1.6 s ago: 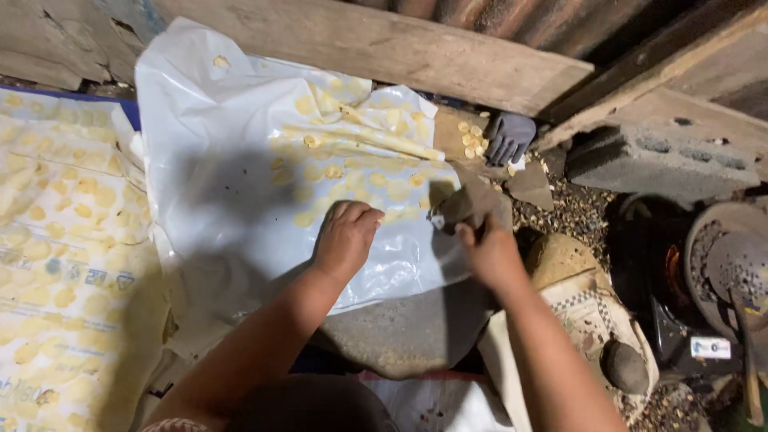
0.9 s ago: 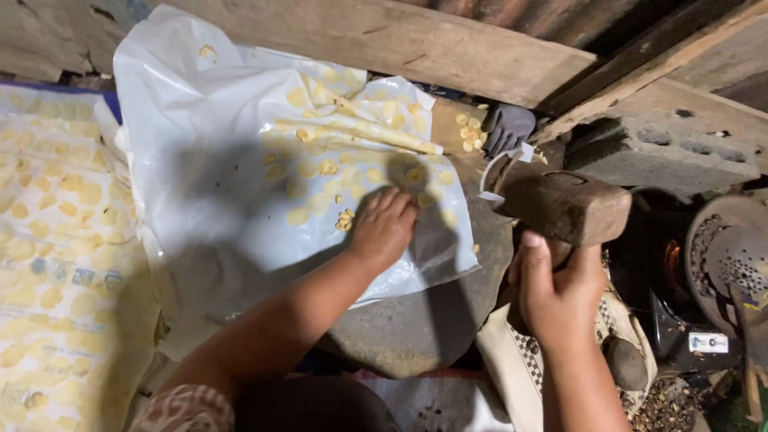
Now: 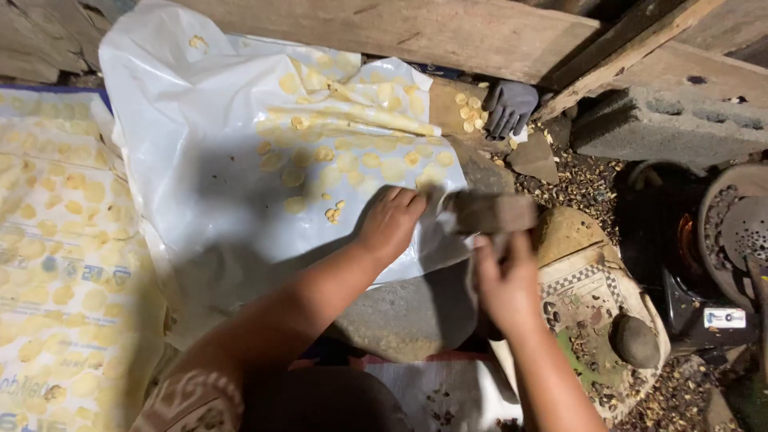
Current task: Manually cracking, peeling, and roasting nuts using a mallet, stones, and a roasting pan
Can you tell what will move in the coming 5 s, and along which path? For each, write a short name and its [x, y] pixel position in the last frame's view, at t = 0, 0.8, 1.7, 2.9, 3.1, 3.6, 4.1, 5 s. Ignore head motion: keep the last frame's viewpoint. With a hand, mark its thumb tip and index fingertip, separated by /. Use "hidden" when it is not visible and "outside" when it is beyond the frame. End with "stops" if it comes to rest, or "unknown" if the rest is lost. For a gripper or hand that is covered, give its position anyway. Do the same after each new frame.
metal mallet with wooden handle: [494, 223] [451, 196] [438, 195] [414, 198] [396, 215] [410, 198] [386, 188] [354, 178]
white plastic sheet with flattened nut chips: [276, 162] [276, 162] [276, 162] [296, 171] [302, 168] stops
left hand: [414, 212]/[422, 202] [340, 196]/[342, 191] [319, 208]/[316, 191] [311, 203]/[306, 194] [315, 195]/[313, 192] [349, 210]/[343, 209] [291, 205]/[298, 198] [282, 222]/[283, 212]
right hand: [477, 245]/[490, 240] [438, 215]/[465, 217] [430, 219]/[457, 220] [401, 217]/[424, 222] [388, 235]/[414, 234] [402, 226]/[416, 231] [376, 212]/[408, 211] [352, 205]/[377, 194]

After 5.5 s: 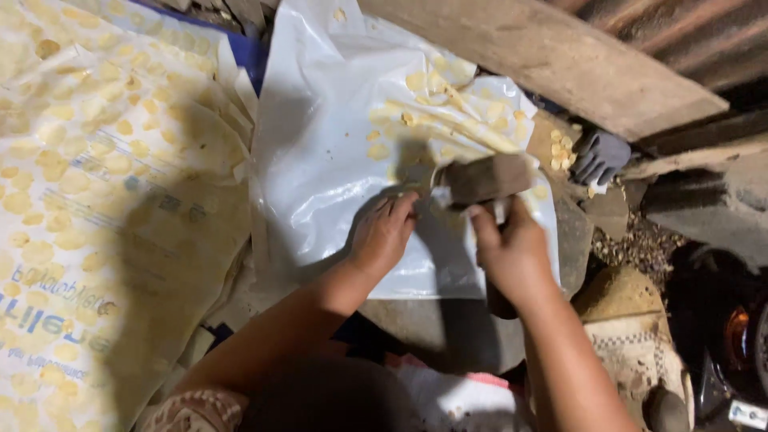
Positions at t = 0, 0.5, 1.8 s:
metal mallet with wooden handle: [487, 190] [430, 210] [419, 230]
left hand: [412, 218]/[415, 193] [380, 215]/[390, 189] [394, 232]/[405, 211]
right hand: [474, 213]/[488, 223] [427, 235]/[450, 223] [541, 326]/[545, 317]

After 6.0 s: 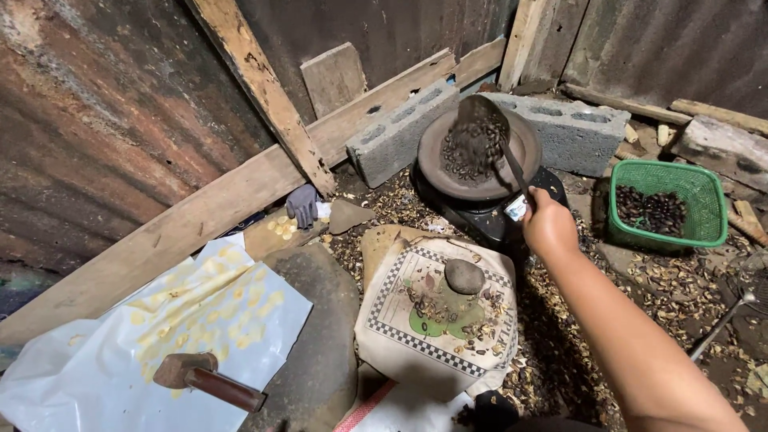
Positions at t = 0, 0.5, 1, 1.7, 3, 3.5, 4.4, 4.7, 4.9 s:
round grey stone: [464, 276] [464, 276] [464, 276] [464, 276] [480, 305] [450, 315] [447, 305] stops
perforated metal ladle with wooden handle: [499, 146] [499, 143] [516, 153] [478, 184] stops
right hand: [531, 209]/[532, 192] [538, 206]/[538, 190] [549, 202]/[552, 192] [433, 320]/[431, 304] [477, 319]/[485, 291] [454, 328]/[452, 302] [444, 316]/[443, 289] [446, 323]/[449, 302] [447, 325]/[443, 299]

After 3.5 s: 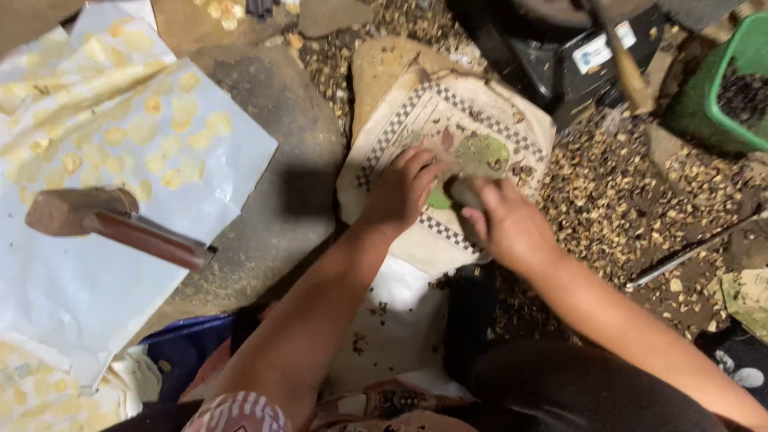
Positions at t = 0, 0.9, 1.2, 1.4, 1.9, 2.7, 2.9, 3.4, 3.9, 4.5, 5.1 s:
round grey stone: [466, 193] [465, 181] [460, 180] [462, 186] [456, 171] [424, 153] [428, 148] [426, 160] [414, 152] [466, 148] [479, 152]
left hand: [434, 181]/[439, 169] [419, 184]/[424, 174] [431, 184]/[425, 176] [430, 190]/[422, 168] [407, 187]/[407, 180] [394, 180]/[393, 174] [405, 177]/[396, 157] [420, 203]/[379, 152] [420, 205]/[374, 154] [405, 180]/[407, 161] [395, 174]/[397, 173]
right hand: [469, 212]/[474, 178] [462, 196]/[468, 159] [457, 203]/[466, 176] [464, 208]/[465, 173] [456, 186]/[464, 157] [425, 173]/[424, 137] [430, 163]/[435, 133] [430, 182]/[426, 146] [420, 167]/[419, 137] [457, 170]/[452, 136] [434, 184]/[436, 182]

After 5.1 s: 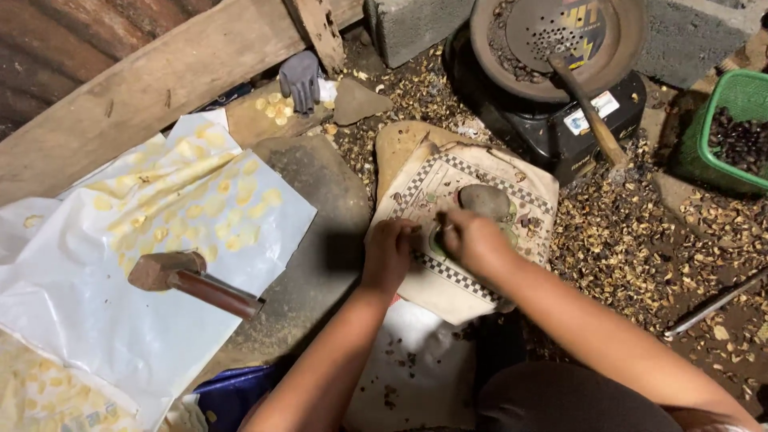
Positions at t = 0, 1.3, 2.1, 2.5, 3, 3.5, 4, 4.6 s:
metal mallet with wooden handle: [187, 281] [187, 281] [187, 281] [225, 275] [274, 154] [292, 189] [262, 186] [279, 223]
handful of peeled yellow nut kernels: hidden hidden outside [29, 364] [142, 286] stops
left hand: [411, 226]/[413, 226] [417, 249]/[432, 244] outside [165, 306]/[166, 289] [301, 213]/[303, 214] [206, 248]/[204, 242] [272, 232]/[262, 225] [191, 255]/[192, 250]
right hand: [447, 234]/[448, 232] [426, 269]/[418, 257] [238, 310]/[251, 275] [228, 300]/[254, 279] [276, 189]/[272, 184] [287, 215]/[319, 203] [266, 220]/[282, 255] [277, 252]/[306, 242]

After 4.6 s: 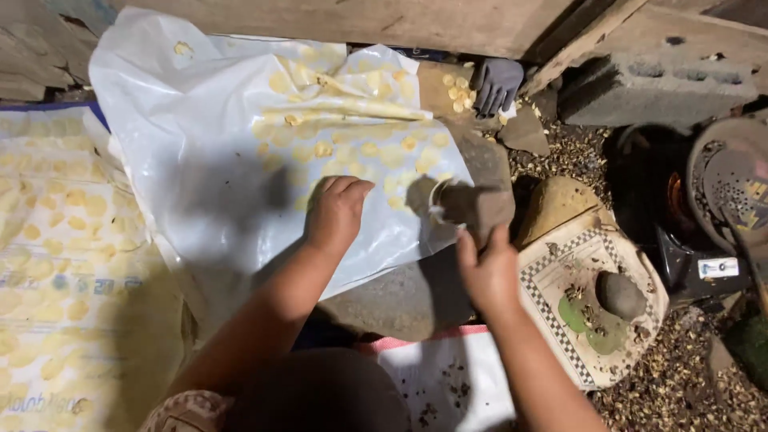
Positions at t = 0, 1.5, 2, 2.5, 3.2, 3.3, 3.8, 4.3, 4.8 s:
metal mallet with wooden handle: [475, 214] [443, 225] [410, 254] [408, 246] [425, 248] [445, 259] [527, 223] [467, 156] [465, 165]
left hand: [367, 190]/[372, 186] [377, 241]/[385, 231] [347, 231]/[352, 218] [347, 217]/[345, 182] [341, 205]/[345, 199] [339, 203]/[344, 197] [431, 170]/[440, 149] [407, 175]/[403, 137] [395, 212]/[380, 172]
right hand: [457, 238]/[484, 243] [425, 255]/[449, 241] [404, 278]/[434, 273] [399, 269]/[425, 267] [416, 277]/[443, 268] [430, 281]/[457, 286] [508, 241]/[519, 243] [459, 172]/[481, 173] [454, 181]/[478, 184]

